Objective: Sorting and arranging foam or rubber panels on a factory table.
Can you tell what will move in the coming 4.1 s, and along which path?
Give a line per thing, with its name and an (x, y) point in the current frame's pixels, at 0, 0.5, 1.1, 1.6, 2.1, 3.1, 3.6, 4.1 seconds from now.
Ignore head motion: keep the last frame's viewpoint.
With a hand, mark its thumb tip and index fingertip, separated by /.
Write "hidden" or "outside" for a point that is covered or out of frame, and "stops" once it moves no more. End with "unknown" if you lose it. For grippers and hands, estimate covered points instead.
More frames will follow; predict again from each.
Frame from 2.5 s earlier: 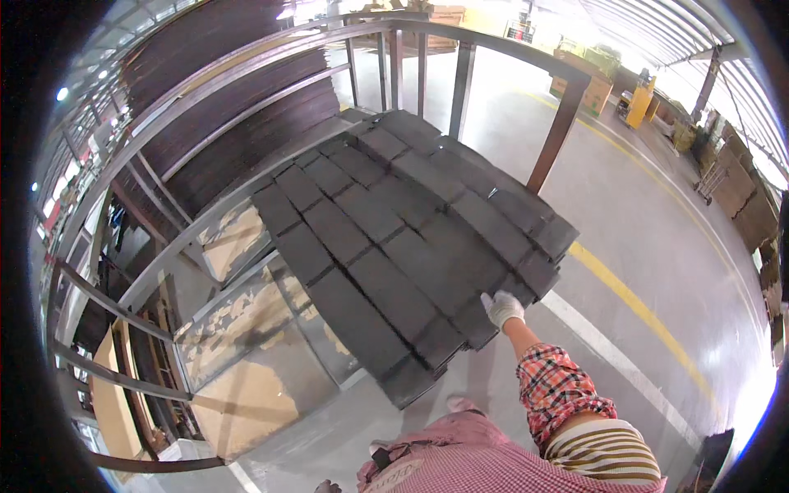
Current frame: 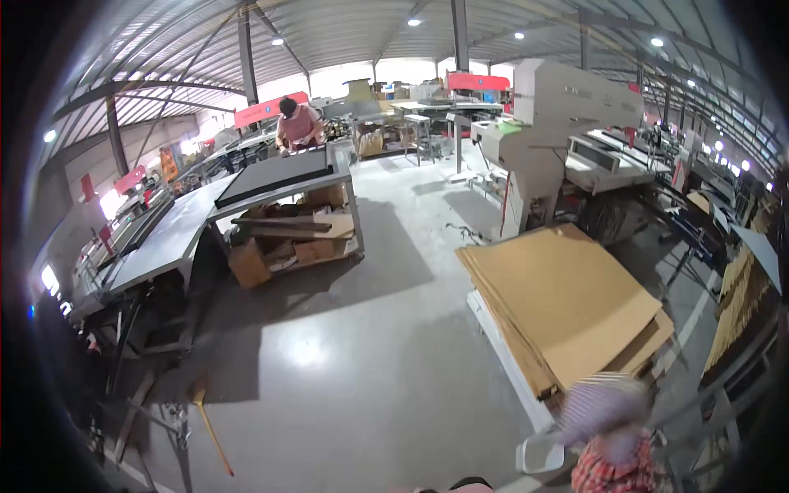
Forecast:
left hand: (346, 487)/(338, 483) (371, 358)/(367, 357) (372, 240)/(373, 241) (376, 224)/(376, 227) (389, 176)/(389, 180) (406, 150)/(406, 153) (413, 150)/(412, 153) (455, 127)/(456, 129)
right hand: (584, 459)/(565, 448) (460, 350)/(458, 351) (473, 289)/(479, 294) (433, 214)/(434, 215) (455, 213)/(457, 219) (423, 147)/(425, 151) (432, 129)/(432, 132) (463, 163)/(464, 167)

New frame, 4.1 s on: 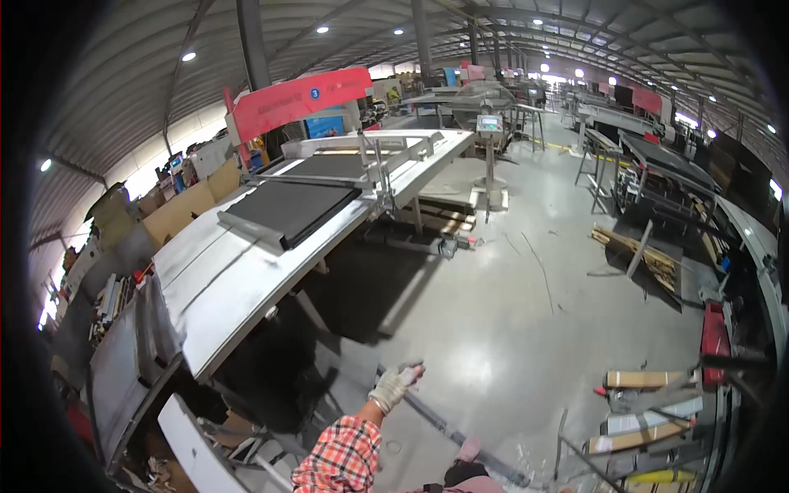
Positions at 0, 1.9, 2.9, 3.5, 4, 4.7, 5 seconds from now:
left hand: (419, 369)/(424, 364) (511, 193)/(506, 197) (542, 142)/(541, 146) (551, 150)/(549, 153) (538, 142)/(537, 145) (509, 124)/(509, 126) (495, 112)/(490, 112)
right hand: (544, 482)/(548, 483) (572, 228)/(573, 236) (567, 180)/(568, 185) (576, 152)/(575, 154) (572, 149)/(573, 153) (546, 133)/(546, 135) (538, 131)/(539, 134)

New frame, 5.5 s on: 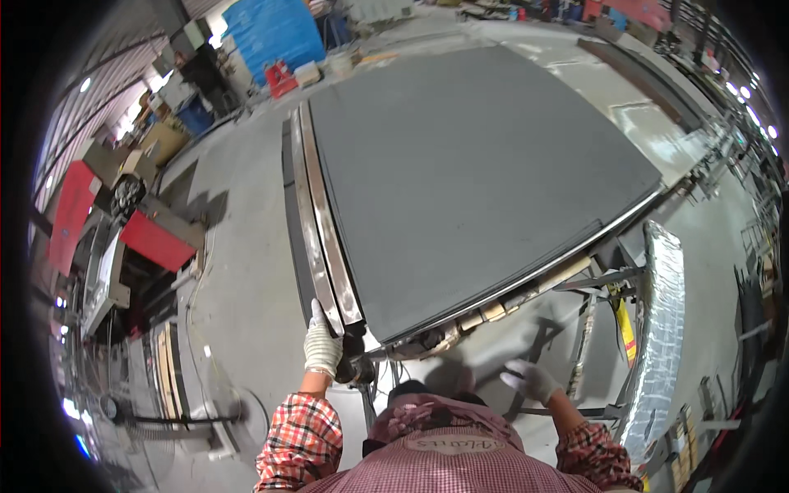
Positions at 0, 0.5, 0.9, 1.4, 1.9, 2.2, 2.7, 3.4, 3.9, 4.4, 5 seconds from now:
long worn steel bar: (309, 222) (315, 227) (312, 219) (311, 205) (313, 185) (314, 196) (316, 226) (404, 245) (496, 208) (625, 192) (694, 153)
long rusty steel bar: (325, 216) (325, 216) (331, 215) (329, 199) (329, 180) (330, 193) (336, 221) (322, 200) (313, 185) stops
foil-topped metal trestle stool: (660, 333) (660, 333) (660, 333) (660, 333) (660, 333) (660, 333) (660, 333) (660, 333) (647, 317) (648, 366) hidden
left hand: (340, 331)/(314, 298) (344, 343)/(319, 304) (367, 338)/(336, 289) (358, 304)/(330, 265) (355, 281)/(330, 242) (360, 293)/(333, 260) (366, 370)/(333, 330) (338, 202)/(365, 194) (533, 197)/(555, 194) (646, 169)/(667, 187) (681, 171)/(688, 190)
right hand: (506, 381)/(511, 369) (447, 372)/(445, 355) (379, 306)/(370, 282) unknown

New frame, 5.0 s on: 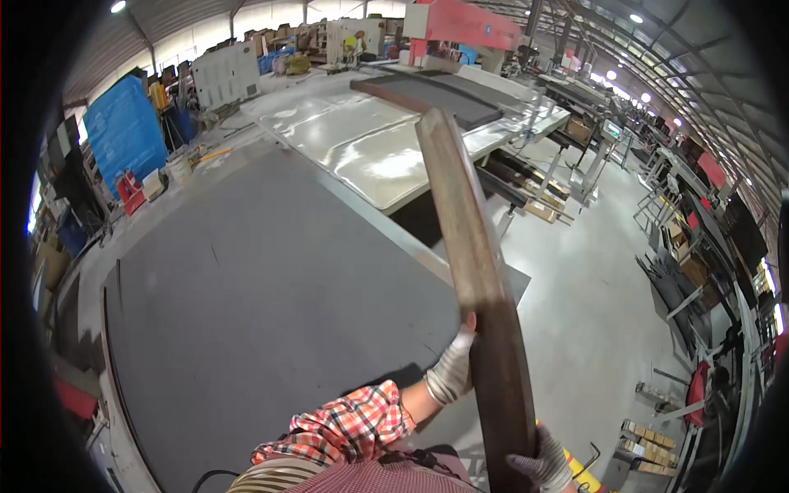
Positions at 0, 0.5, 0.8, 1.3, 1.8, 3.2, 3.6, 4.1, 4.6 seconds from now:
long worn steel bar: (487, 290) (413, 225) (358, 215) (336, 195) (332, 202) stops
left hand: (470, 315)/(502, 321) (442, 351)/(437, 323) (439, 351)/(435, 327) (361, 354)/(340, 332) (328, 440)/(302, 404) outside outside outside outside
right hand: (511, 460)/(524, 427) (466, 302)/(475, 278) (381, 254)/(393, 236) (422, 279)/(418, 267) (510, 416)/(521, 402) outside/(488, 492) outside outside outside

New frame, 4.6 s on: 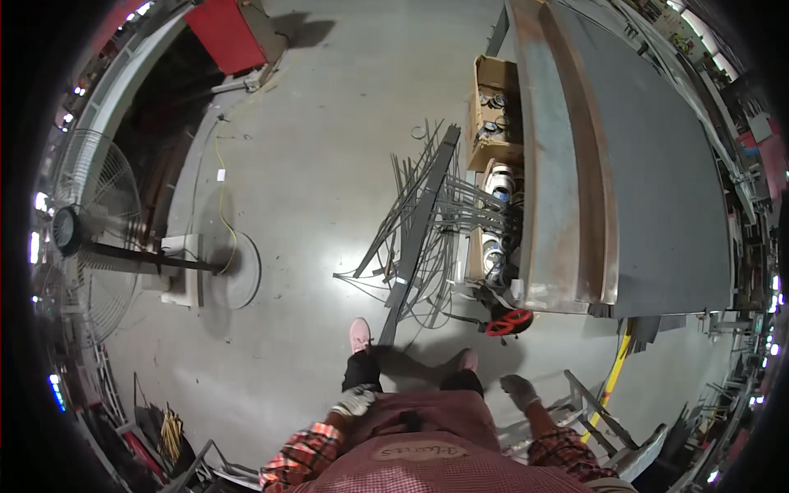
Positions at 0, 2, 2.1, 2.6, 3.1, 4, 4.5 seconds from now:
taped bundle of dark foam strips: (419, 228) (414, 232) (414, 232) (403, 241) (427, 355) (672, 199) (717, 222)
long thin metal knife: hidden (358, 303) (354, 305) (379, 284) hidden hidden (667, 418)
left hand: (371, 389)/(376, 389) (367, 317)/(364, 321) (365, 321)/(364, 325) (383, 282)/(391, 284) (373, 268)/(395, 267) (647, 378)/(638, 367) (657, 405)/(657, 401)
right hand: (504, 392)/(499, 380) (394, 293)/(420, 293) (397, 293)/(416, 293) (401, 327)/(408, 323) (471, 481)/(487, 448) (642, 386)/(645, 349) (675, 413)/(670, 410)

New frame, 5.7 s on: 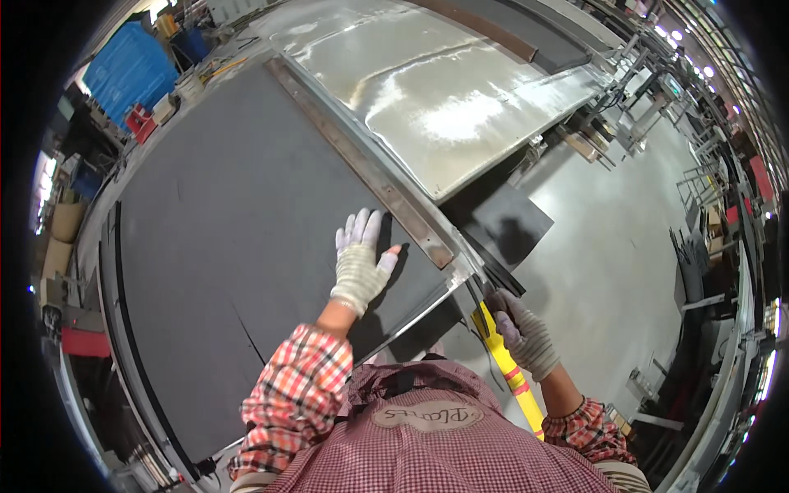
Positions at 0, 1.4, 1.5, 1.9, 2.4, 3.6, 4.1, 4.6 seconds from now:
long thin metal knife: (485, 293) (432, 263) (444, 282) (467, 309) (458, 306) (460, 319) (453, 310) hidden
left hand: (394, 250)/(378, 214) (415, 242)/(394, 211) (417, 243)/(395, 212) (418, 247)/(396, 211) (419, 247)/(398, 210) (404, 253)/(385, 215) (416, 247)/(396, 210) unknown
right hand: (501, 317)/(500, 294) (445, 283)/(445, 268) (465, 294)/(465, 284) (476, 321)/(489, 317) (464, 316)/(475, 312) (477, 333)/(484, 333) (463, 317)/(468, 314) (460, 343)/(463, 316)

